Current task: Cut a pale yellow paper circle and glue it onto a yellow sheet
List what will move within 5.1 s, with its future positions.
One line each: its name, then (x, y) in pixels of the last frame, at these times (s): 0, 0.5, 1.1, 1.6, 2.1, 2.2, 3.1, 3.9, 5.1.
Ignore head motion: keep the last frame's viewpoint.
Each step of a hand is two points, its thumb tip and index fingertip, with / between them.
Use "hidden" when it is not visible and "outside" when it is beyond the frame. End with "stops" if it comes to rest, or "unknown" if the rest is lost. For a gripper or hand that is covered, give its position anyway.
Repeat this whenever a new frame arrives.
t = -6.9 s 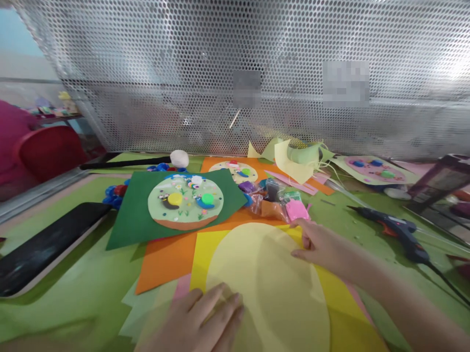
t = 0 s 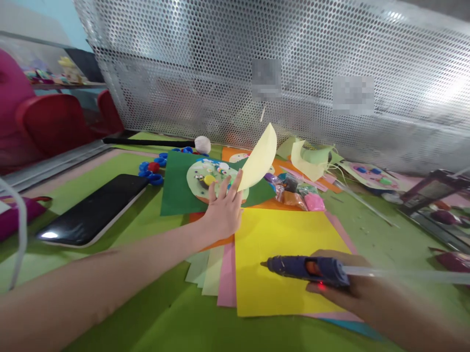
dark blue hot glue gun: (311, 269) (356, 314) (335, 243) (290, 214) (327, 215) (334, 218) (358, 238) (404, 320) hidden
right hand: (308, 285)/(312, 285) (350, 336)/(338, 323) (332, 257)/(330, 261) (290, 221)/(303, 232) (327, 222)/(346, 236) (334, 225)/(349, 239) (352, 238)/(366, 256) (408, 337)/(403, 335) unknown

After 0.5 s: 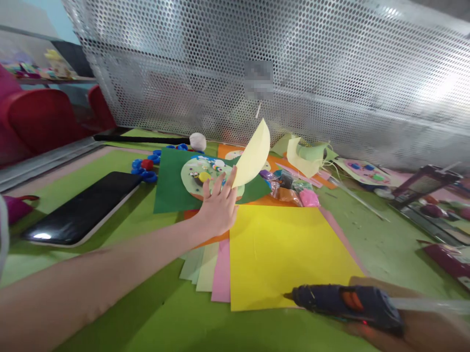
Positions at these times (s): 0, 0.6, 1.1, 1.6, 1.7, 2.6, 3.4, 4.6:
dark blue hot glue gun: (347, 304) (327, 237) (285, 210) (321, 210) (327, 213) (350, 231) (391, 308) hidden
right hand: (341, 325)/(330, 314) (325, 251)/(323, 255) (285, 217)/(297, 227) (320, 217)/(338, 230) (327, 220)/(342, 233) (344, 232)/(357, 249) (395, 324)/(391, 323) unknown

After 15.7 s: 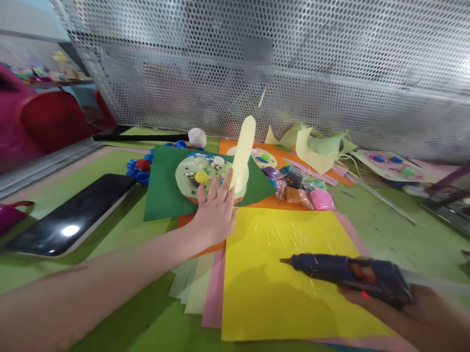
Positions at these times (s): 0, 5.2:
dark blue hot glue gun: (351, 273) (390, 279)
right hand: (349, 276)/(340, 284) (383, 293)/(374, 296)

